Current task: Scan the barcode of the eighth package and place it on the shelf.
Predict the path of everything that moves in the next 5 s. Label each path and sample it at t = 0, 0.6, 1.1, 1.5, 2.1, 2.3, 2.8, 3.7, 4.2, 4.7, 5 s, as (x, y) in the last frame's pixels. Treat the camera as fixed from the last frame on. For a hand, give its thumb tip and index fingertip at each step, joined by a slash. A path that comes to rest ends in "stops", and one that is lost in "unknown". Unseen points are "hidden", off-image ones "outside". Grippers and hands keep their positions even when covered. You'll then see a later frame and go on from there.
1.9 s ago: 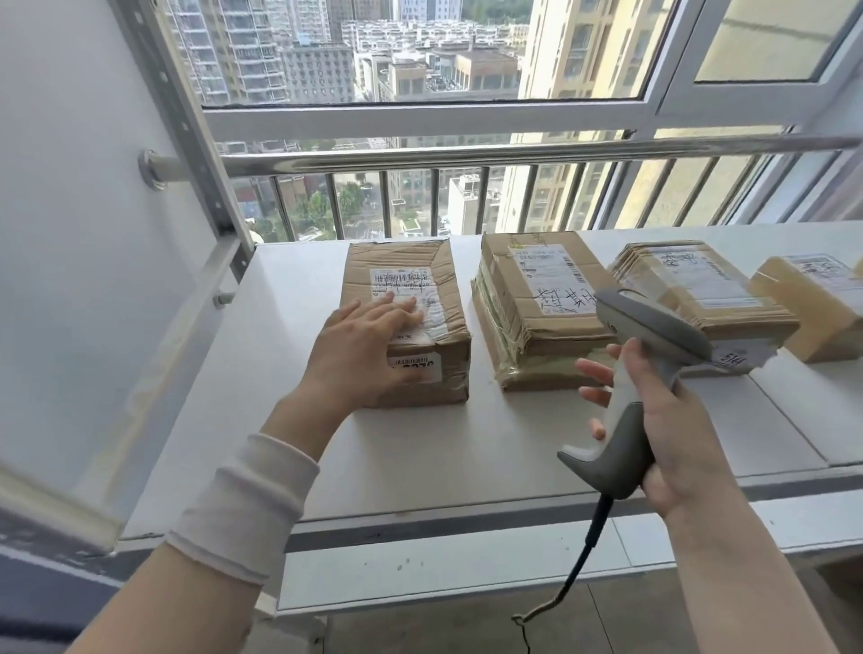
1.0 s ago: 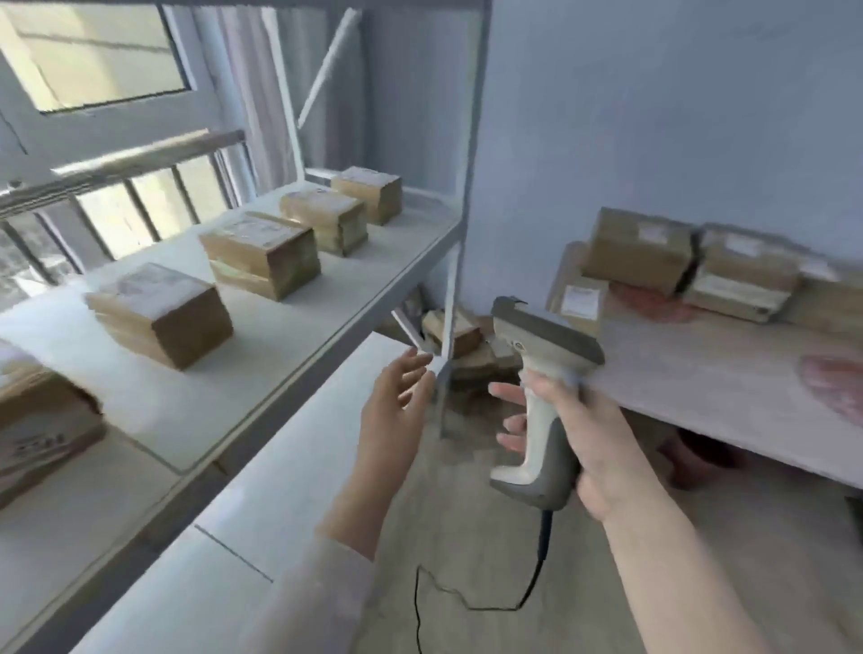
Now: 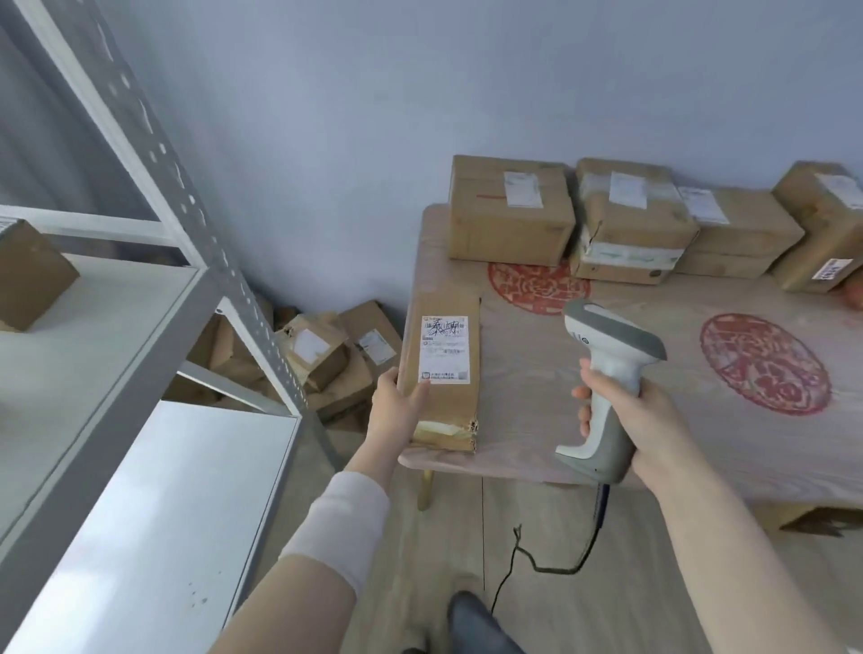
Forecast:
grey corded barcode scanner: (611, 386) (506, 380) (555, 356) (691, 346) (861, 317) outside (854, 320) (815, 336) outside hidden hidden
long cardboard box with scribbled label: (444, 367) (445, 361) (485, 335) (594, 324) (662, 294) (654, 286) (661, 283) (621, 316) outside hidden hidden
left hand: (427, 377)/(394, 366) (425, 372)/(413, 374) (465, 348)/(453, 363) (579, 337)/(583, 352) (671, 331)/(585, 300) (668, 320)/(573, 290) (668, 317)/(576, 287) (625, 352)/(531, 333) outside unknown
right hand: (577, 369)/(573, 373) (478, 375)/(489, 374) (522, 362)/(533, 353) (650, 354)/(661, 341) (819, 314)/(813, 317) (825, 311)/(825, 335) (807, 314)/(830, 340) (773, 339)/(760, 331) outside unknown

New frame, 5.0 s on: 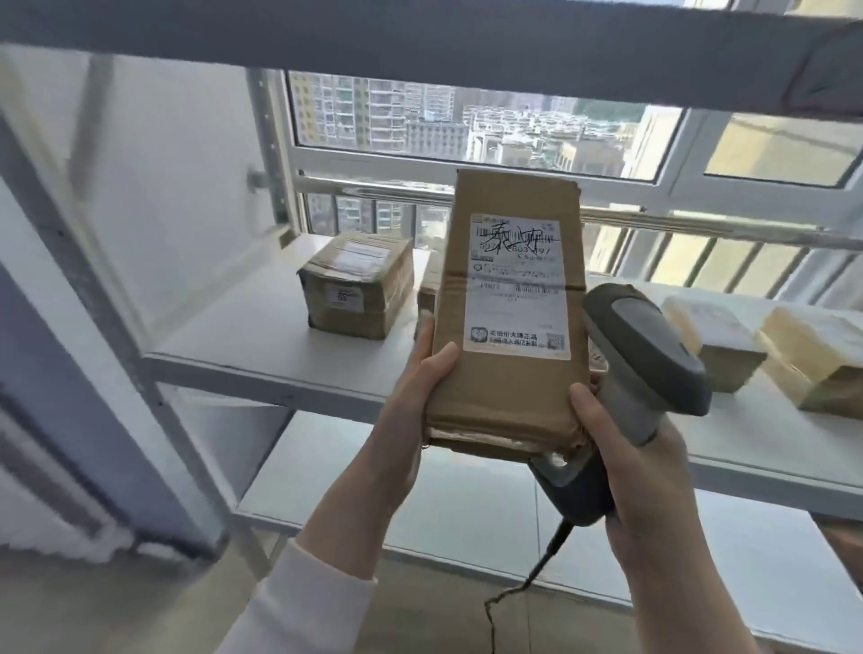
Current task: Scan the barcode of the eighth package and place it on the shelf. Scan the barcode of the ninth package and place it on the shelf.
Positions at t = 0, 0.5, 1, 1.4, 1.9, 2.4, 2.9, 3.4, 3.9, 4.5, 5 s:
grey corded barcode scanner: (628, 398) (261, 300) (242, 309) (250, 300) (280, 284) (312, 271) (343, 299) outside hidden hidden hidden
long cardboard box with scribbled label: (512, 310) (147, 242) (162, 269) (172, 263) (196, 261) (237, 246) (196, 217) hidden hidden hidden hidden
left hand: (460, 347)/(461, 310) (154, 277)/(183, 259) (168, 286)/(196, 287) (171, 265)/(196, 269) (221, 317)/(230, 274) (253, 289)/(257, 252) (274, 244)/(278, 211) (788, 501)/(810, 508) unknown
right hand: (577, 400)/(575, 377) (222, 301)/(238, 290) (214, 300)/(231, 297) (225, 284)/(241, 290) (262, 264)/(274, 279) (296, 251)/(306, 265) (335, 280)/(331, 298) outside unknown

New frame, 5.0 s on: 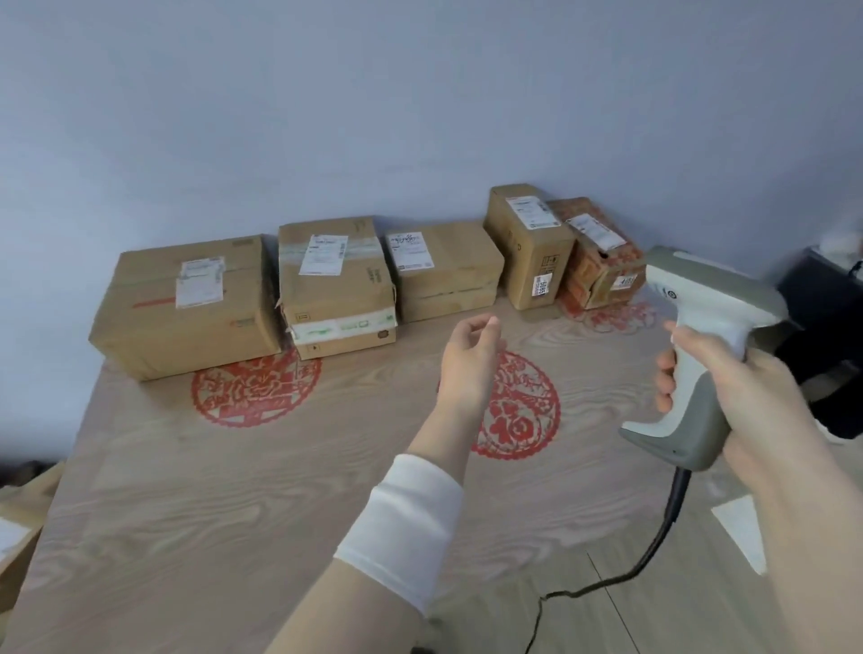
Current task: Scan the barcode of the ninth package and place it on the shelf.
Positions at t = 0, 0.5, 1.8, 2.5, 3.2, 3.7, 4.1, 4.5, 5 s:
grey corded barcode scanner: (705, 353) (738, 224) (701, 239) (756, 248) (739, 268) (751, 261) (788, 188) (469, 87) hidden
cardboard box with red printed characters: (597, 252) (597, 252) (602, 240) (647, 228) (603, 239) (606, 230) (550, 172) hidden hidden
left hand: (497, 315)/(497, 317) (579, 242)/(577, 246) (594, 256)/(577, 256) (627, 272)/(607, 249) (583, 307)/(555, 276) (581, 303)/(551, 270) (514, 264)/(474, 239) outside unknown
right hand: (668, 325)/(668, 334) (705, 214)/(704, 225) (681, 237)/(685, 239) (730, 238)/(733, 260) (708, 260)/(724, 297) (719, 252)/(728, 289) (739, 193)/(725, 188) (308, 133)/(331, 59) unknown

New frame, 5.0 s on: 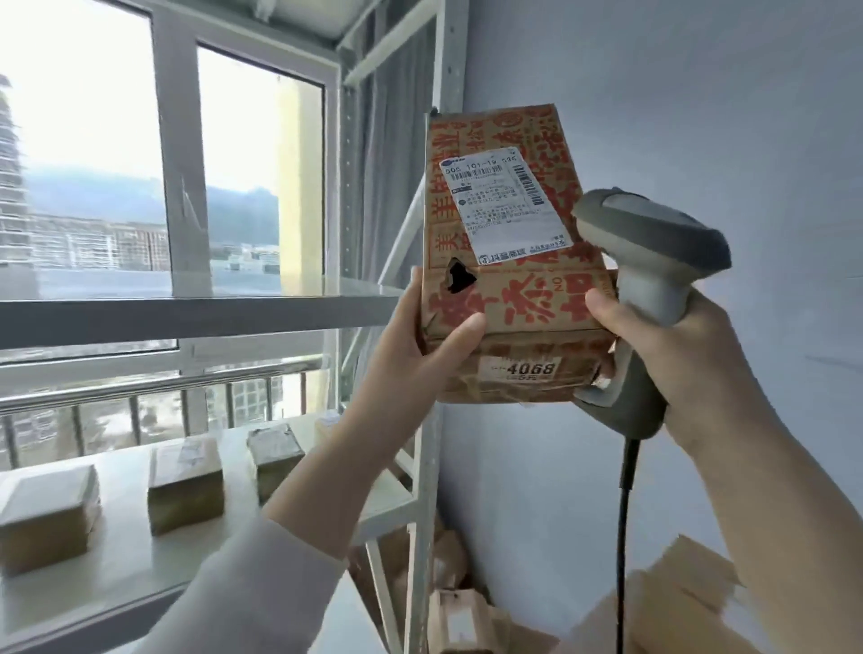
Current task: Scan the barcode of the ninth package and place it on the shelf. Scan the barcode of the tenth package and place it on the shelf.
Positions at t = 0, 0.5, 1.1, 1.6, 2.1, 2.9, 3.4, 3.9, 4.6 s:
grey corded barcode scanner: (647, 303) (435, 227) (378, 238) (397, 243) (408, 254) (407, 257) (525, 307) hidden hidden
cardboard box with red printed characters: (510, 253) (357, 222) (314, 251) (316, 252) (316, 255) (307, 253) (307, 253) hidden hidden
left hand: (480, 320)/(467, 273) (351, 231)/(344, 215) (311, 220)/(297, 238) (342, 247)/(335, 213) (334, 251)/(325, 228) (337, 238)/(328, 197) (505, 267)/(506, 258) outside unknown
right hand: (582, 293)/(592, 290) (401, 208)/(411, 218) (350, 209)/(360, 235) (375, 216)/(374, 233) (389, 229)/(384, 244) (391, 231)/(383, 245) (503, 278)/(505, 299) unknown

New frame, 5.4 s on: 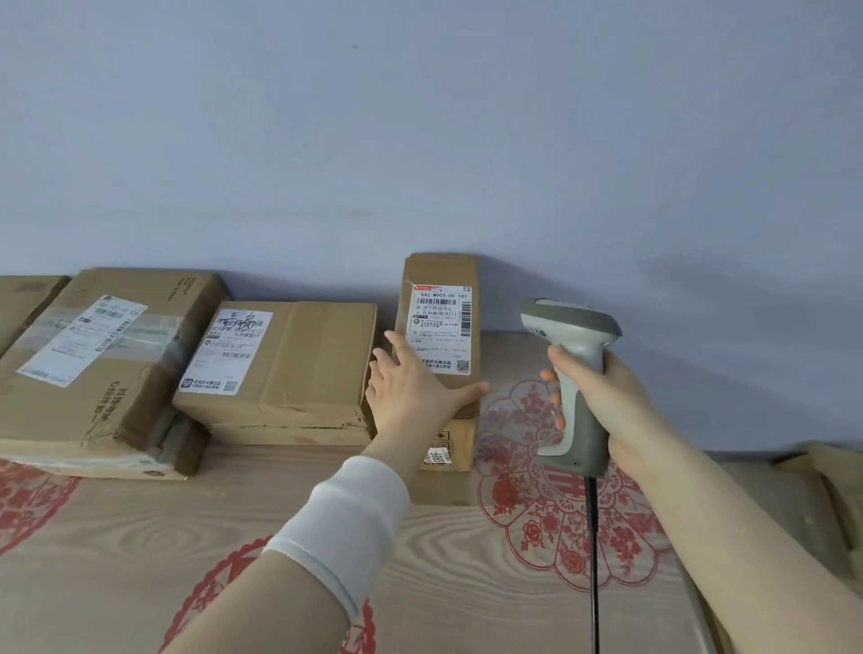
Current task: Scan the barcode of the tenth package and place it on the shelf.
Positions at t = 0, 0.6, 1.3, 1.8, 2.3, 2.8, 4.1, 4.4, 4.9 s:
grey corded barcode scanner: (576, 383) (614, 413) hidden hidden hidden hidden hidden hidden hidden
tall narrow cardboard box with 6085 sticker: (440, 351) (447, 349) (445, 409) (441, 463) (426, 492) (408, 495) hidden hidden hidden
left hand: (490, 382)/(384, 326) (499, 394)/(390, 332) outside/(249, 532) outside outside outside unknown
right hand: (547, 346)/(550, 356) (581, 367)/(581, 377) unknown

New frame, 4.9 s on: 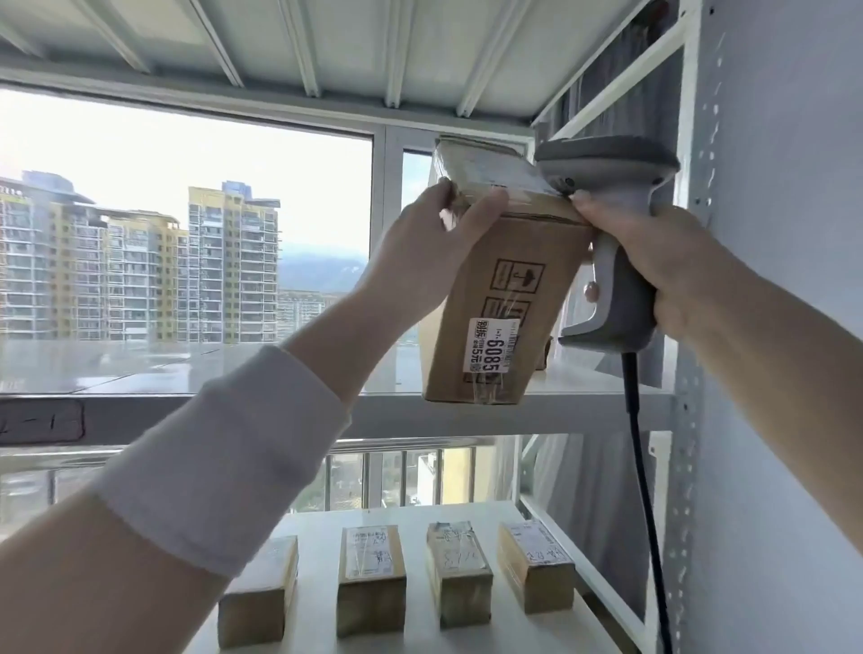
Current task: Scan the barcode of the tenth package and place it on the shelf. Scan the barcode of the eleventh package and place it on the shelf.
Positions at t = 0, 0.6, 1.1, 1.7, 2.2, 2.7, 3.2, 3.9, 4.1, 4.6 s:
grey corded barcode scanner: (615, 243) (493, 264) (494, 267) (541, 305) (530, 312) (541, 320) outside hidden hidden hidden
tall narrow cardboard box with 6085 sticker: (494, 272) (440, 321) (436, 319) (420, 317) (418, 316) (426, 330) (426, 330) hidden hidden hidden
left hand: (501, 185)/(481, 186) (414, 217)/(403, 267) (438, 240)/(381, 203) (434, 299)/(419, 242) (426, 299)/(416, 253) (454, 275)/(436, 217) outside/(838, 307) unknown
right hand: (563, 190)/(571, 215) (455, 224)/(465, 251) (462, 228)/(471, 258) (514, 263)/(507, 284) (507, 270)/(499, 291) (522, 277)/(515, 301) outside unknown

